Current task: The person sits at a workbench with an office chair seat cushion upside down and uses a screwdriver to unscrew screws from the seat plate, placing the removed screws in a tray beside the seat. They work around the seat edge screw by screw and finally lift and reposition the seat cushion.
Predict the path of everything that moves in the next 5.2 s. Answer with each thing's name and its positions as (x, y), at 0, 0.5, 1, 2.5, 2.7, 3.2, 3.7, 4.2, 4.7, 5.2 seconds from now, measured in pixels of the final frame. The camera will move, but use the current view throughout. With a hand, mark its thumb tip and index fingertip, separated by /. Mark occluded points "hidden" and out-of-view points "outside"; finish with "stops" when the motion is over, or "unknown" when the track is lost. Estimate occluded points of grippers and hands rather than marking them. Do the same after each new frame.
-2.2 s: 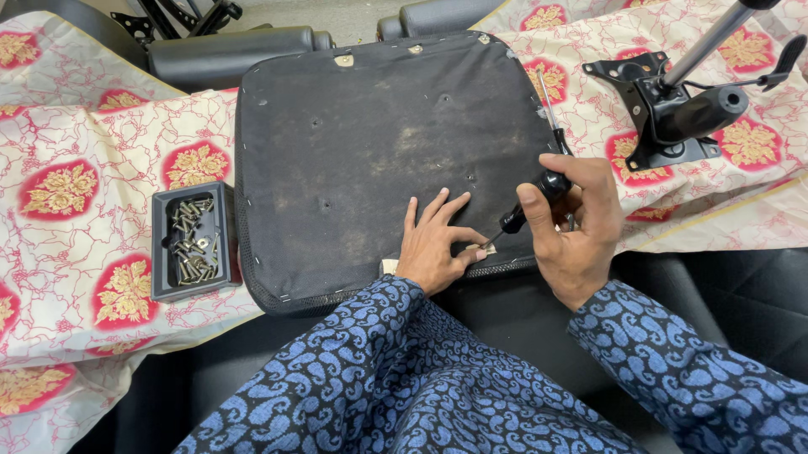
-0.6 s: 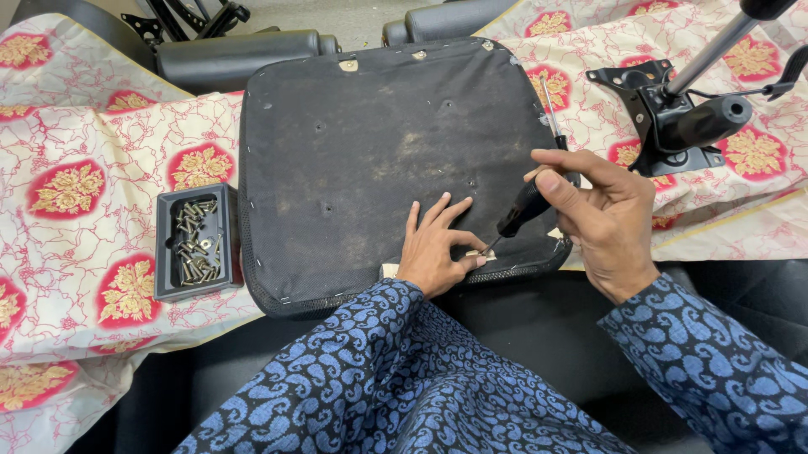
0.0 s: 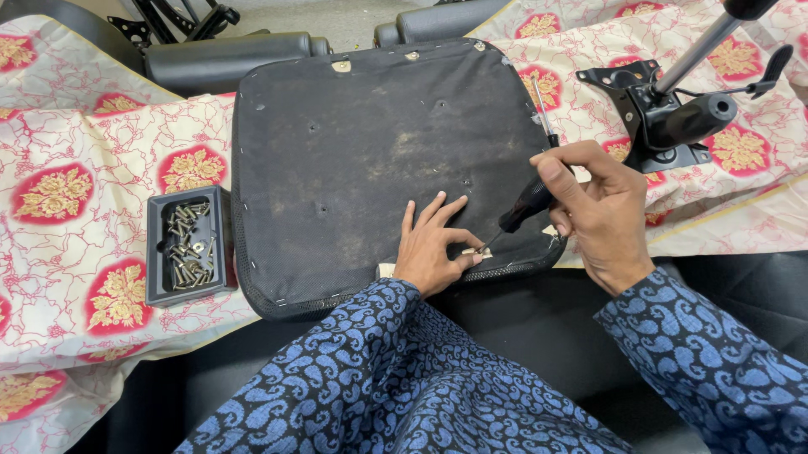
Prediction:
right hand: (548, 165)/(539, 164) (550, 165)/(528, 161) (527, 172)/(522, 155) (547, 154)/(546, 138) (540, 162)/(535, 141) (544, 164)/(533, 143) (547, 162)/(544, 141) (575, 167)/(549, 156) (586, 169)/(556, 158) (549, 172)/(544, 158)

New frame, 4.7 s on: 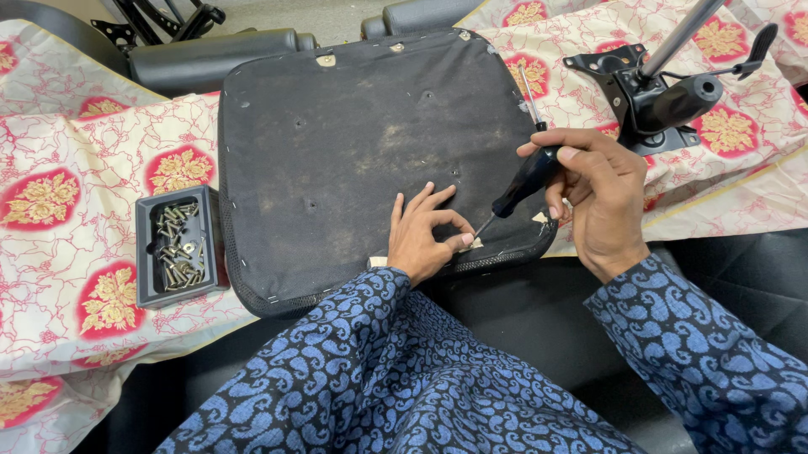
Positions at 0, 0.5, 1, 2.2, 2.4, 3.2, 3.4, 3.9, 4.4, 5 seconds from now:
black-handled screwdriver: (521, 185) (517, 186) (515, 181) (511, 183) (505, 184) (506, 178) (512, 177) (515, 177) (511, 175) (520, 173)
left hand: (470, 240)/(468, 239) (469, 241)/(467, 238) (461, 224)/(458, 230) (472, 256)/(471, 241) stops
right hand: (572, 151)/(541, 142) (535, 156)/(529, 142) (547, 147)/(533, 133) (544, 143)/(522, 130) (517, 155)/(512, 126) (543, 146)/(516, 131) (544, 130)/(526, 124) (558, 126)/(529, 125) (545, 139)/(523, 124) (561, 124)/(531, 122)

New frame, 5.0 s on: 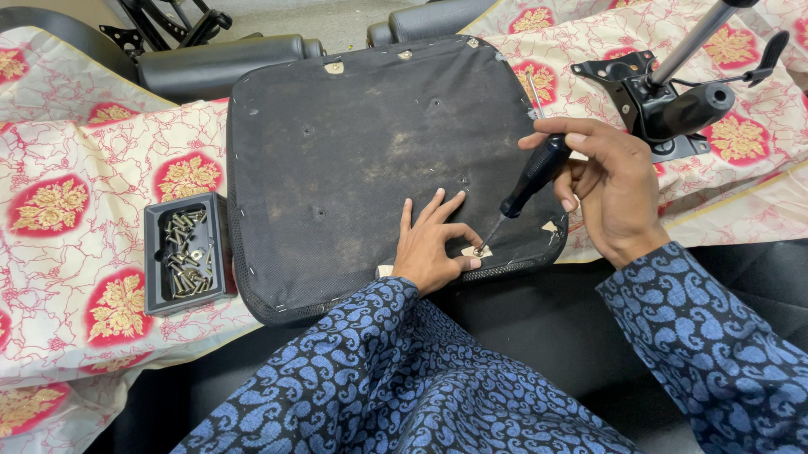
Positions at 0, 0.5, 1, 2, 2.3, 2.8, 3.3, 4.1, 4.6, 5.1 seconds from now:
right hand: (572, 132)/(542, 129) (558, 139)/(539, 124) (541, 149)/(529, 133) (545, 138)/(540, 124) (554, 143)/(534, 128) (535, 150)/(529, 131) (551, 127)/(530, 120) (590, 96)/(553, 163) (578, 103)/(537, 166) (573, 100)/(528, 166)

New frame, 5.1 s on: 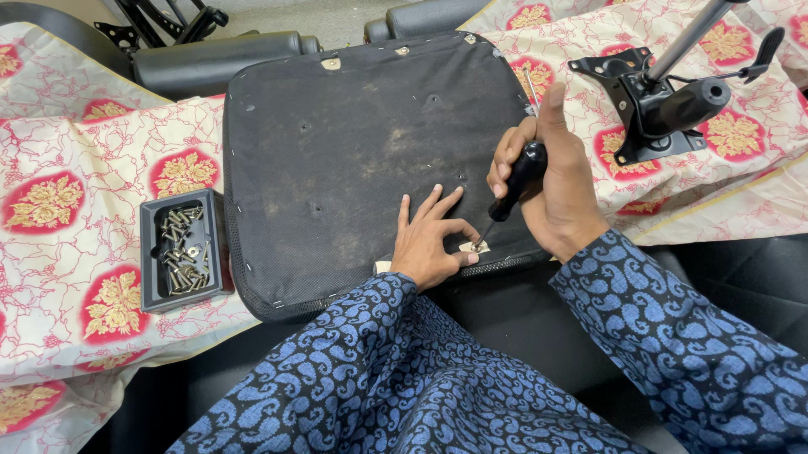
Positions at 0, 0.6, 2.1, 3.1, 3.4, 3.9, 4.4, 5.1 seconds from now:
right hand: (569, 95)/(525, 161) (580, 84)/(526, 167) (534, 99)/(515, 149) (562, 92)/(517, 138) (551, 102)/(505, 157) (551, 100)/(509, 160) (555, 93)/(518, 140) (556, 92)/(515, 150)

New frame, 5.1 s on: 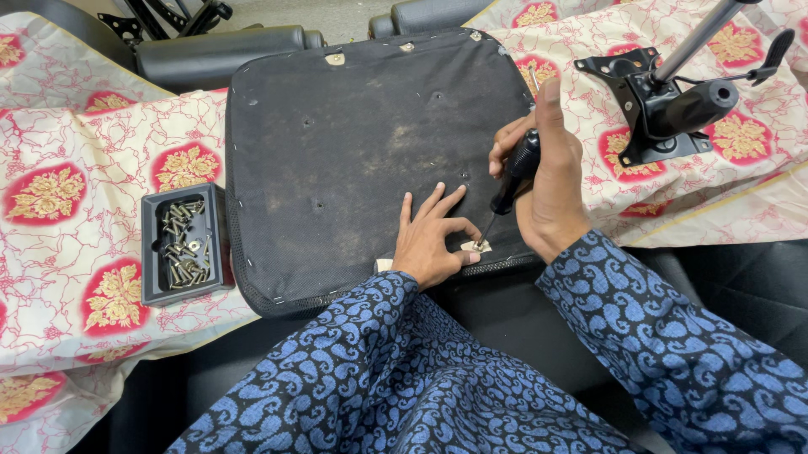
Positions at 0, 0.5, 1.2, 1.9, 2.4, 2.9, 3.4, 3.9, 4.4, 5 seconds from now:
right hand: (562, 90)/(519, 148) (555, 87)/(527, 136) (543, 96)/(519, 146) (558, 87)/(513, 143) (545, 97)/(516, 148) (580, 92)/(519, 132) (585, 90)/(518, 150) (557, 96)/(523, 144) (551, 97)/(526, 138) (580, 89)/(524, 135)

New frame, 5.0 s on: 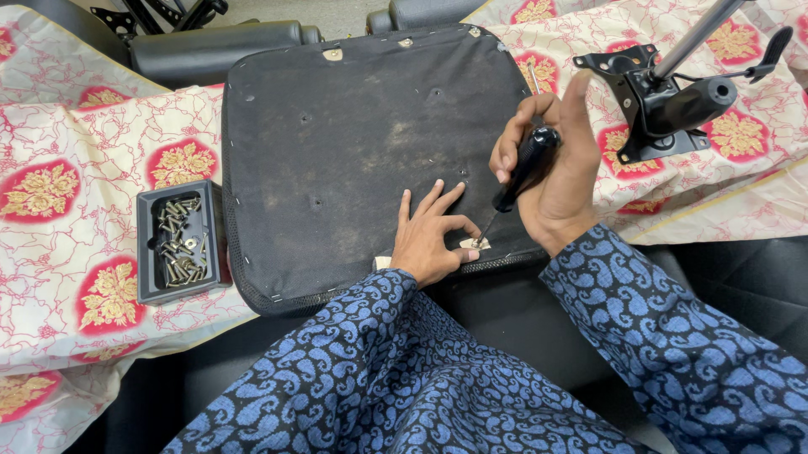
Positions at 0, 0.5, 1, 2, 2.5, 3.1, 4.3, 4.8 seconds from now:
right hand: (583, 84)/(525, 130) (573, 79)/(521, 130) (550, 86)/(522, 136) (579, 79)/(523, 132) (580, 78)/(520, 140) (579, 79)/(520, 142) (568, 77)/(520, 129) (571, 85)/(524, 136)

